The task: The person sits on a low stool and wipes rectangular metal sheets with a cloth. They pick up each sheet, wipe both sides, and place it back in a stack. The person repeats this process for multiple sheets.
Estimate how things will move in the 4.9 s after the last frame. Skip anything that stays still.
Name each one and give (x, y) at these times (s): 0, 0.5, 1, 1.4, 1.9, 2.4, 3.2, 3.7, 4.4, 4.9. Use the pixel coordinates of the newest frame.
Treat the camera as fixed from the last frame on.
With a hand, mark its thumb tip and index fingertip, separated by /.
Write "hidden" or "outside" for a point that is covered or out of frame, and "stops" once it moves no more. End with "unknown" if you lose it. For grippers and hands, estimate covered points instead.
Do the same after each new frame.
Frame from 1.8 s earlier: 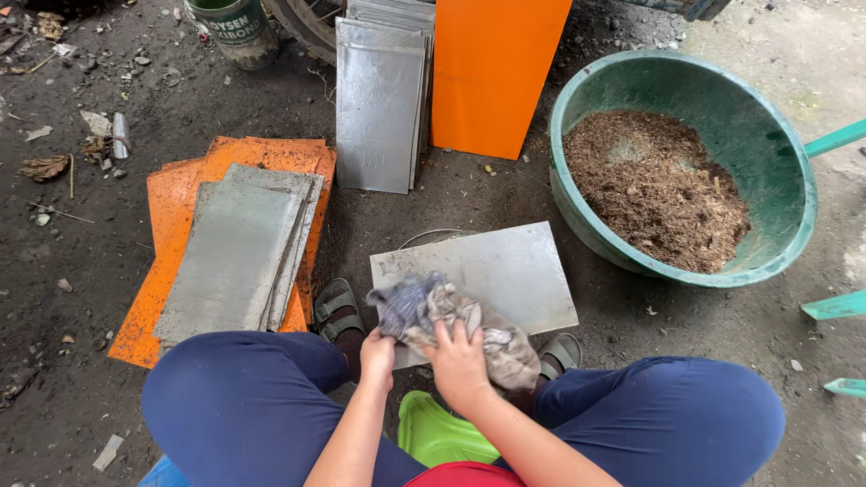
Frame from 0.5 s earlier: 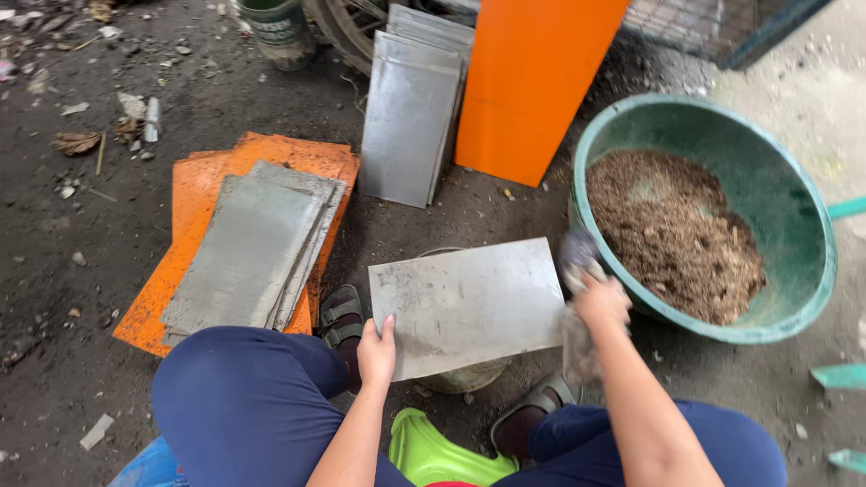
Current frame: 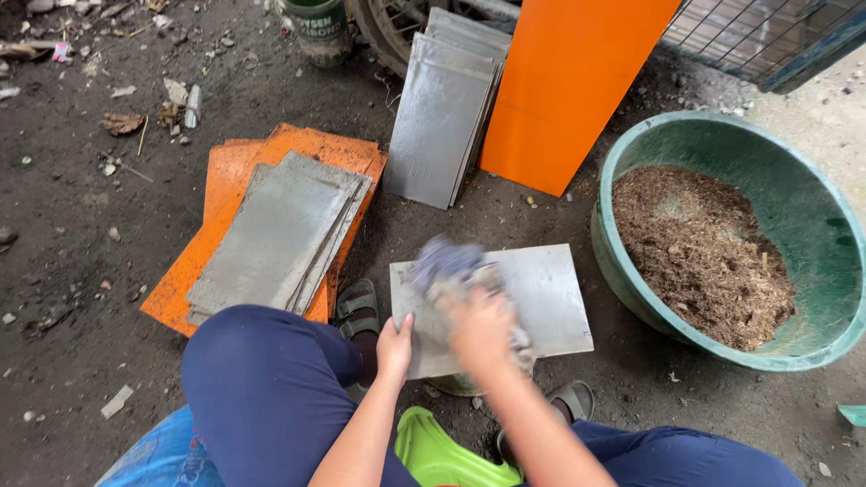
grey and blue cloth: (470, 291) (610, 370) (497, 298) (487, 321) (489, 330) (502, 305) (515, 295) (503, 298) (591, 296) (667, 314)
rectangular metal sheet: (498, 308) (456, 281) (448, 133) (431, 161) (434, 135) stops
rectangular metal sheet: (268, 241) (268, 241) (268, 241) (268, 241) (268, 241) (268, 241) (275, 243) (265, 245) (189, 157) (493, 285)
left hand: (410, 310)/(411, 311) (373, 283)/(375, 285) (409, 107)/(405, 107) (413, 133)/(413, 132) (418, 103)/(422, 84) (229, 255)/(216, 248) (265, 313)/(250, 316) (247, 293)/(244, 305) (104, 240)/(91, 223) (404, 306)/(412, 310)
right hand: (464, 329)/(449, 298) (616, 329)/(618, 305) (477, 328)/(459, 303) (472, 360)/(457, 331) (473, 375)/(459, 346) (493, 333)/(477, 309) (506, 322)/(490, 297) (496, 327)/(480, 301) (593, 298)/(596, 277) (686, 314)/(707, 289)

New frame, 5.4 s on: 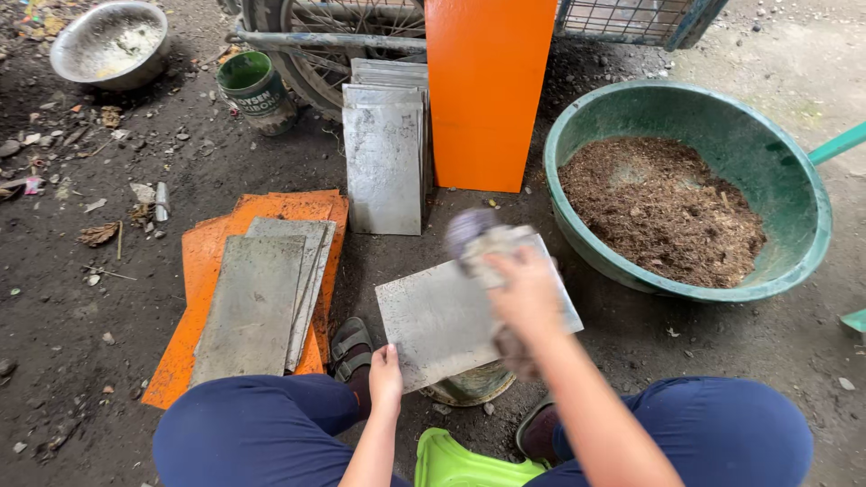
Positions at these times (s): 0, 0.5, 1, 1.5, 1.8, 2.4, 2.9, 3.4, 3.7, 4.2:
grey and blue cloth: (494, 268) (430, 302) (611, 286) (502, 269) (449, 325) (621, 266) (437, 309) (422, 304) (461, 272) (459, 256)
rectangular metal sheet: (467, 314) (492, 306) (478, 313) (475, 315) (491, 302) (479, 308) (489, 304) (492, 296) (495, 315) (516, 321)
left hand: (392, 331)/(393, 335) (403, 342)/(399, 356) (404, 342)/(400, 356) (401, 324)/(405, 333) (399, 328)/(404, 334) (388, 330)/(395, 337) (403, 339)/(397, 332) (405, 347)/(399, 342) (405, 338)/(404, 339) (428, 331)/(422, 341)
right hand: (486, 279)/(491, 262) (427, 334)/(414, 310) (602, 262)/(606, 248) (468, 276)/(466, 247) (437, 363)/(422, 339) (615, 253)/(616, 236) (419, 343)/(391, 322) (402, 351)/(397, 331) (451, 289)/(432, 281) (445, 274)/(435, 258)

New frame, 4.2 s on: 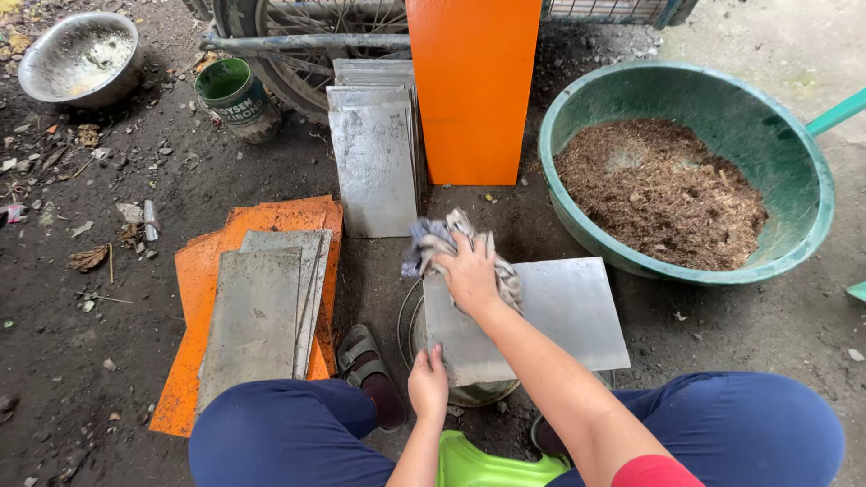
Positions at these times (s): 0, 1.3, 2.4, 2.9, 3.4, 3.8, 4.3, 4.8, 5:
grey and blue cloth: (460, 257) (540, 285) (665, 255) (683, 234) (667, 249) (494, 266) (554, 266) (495, 284) (440, 332)
rectangular metal sheet: (524, 321) (470, 324) (481, 324) (470, 313) (452, 259) (476, 339) (491, 347) (469, 332) (494, 319)
left hand: (434, 336)/(429, 345) (416, 327)/(376, 316) (532, 277)/(535, 245) (564, 281)/(561, 257) (356, 238)/(356, 238) (385, 338)/(391, 346) (388, 347)/(394, 355) (383, 330)/(388, 337) (385, 332)/(392, 338)
right hand: (447, 276)/(435, 260) (532, 307)/(519, 292) (687, 242)/(686, 213) (702, 228)/(707, 204) (681, 238)/(680, 210) (489, 290)/(475, 276) (547, 280)/(548, 270) (491, 308)/(493, 290) (422, 362)/(409, 346)

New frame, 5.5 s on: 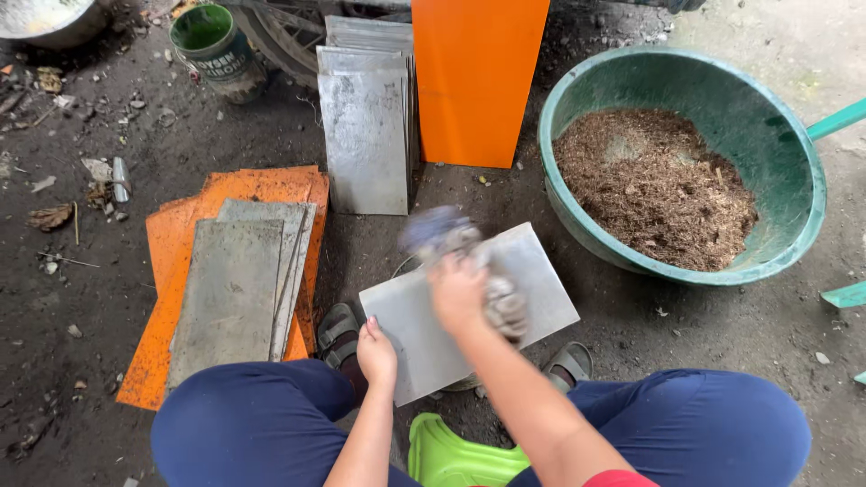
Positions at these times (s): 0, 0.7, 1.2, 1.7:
grey and blue cloth: (467, 264) (588, 288) (609, 268) (569, 272)
rectangular metal sheet: (463, 314) (465, 310) (484, 224) (469, 279)
left hand: (369, 310)/(378, 316) (378, 301)/(381, 316) (406, 274)/(405, 274) (375, 301)/(350, 287)
right hand: (437, 278)/(441, 263) (583, 272)/(585, 249) (627, 251)/(630, 219) (558, 284)/(552, 259)

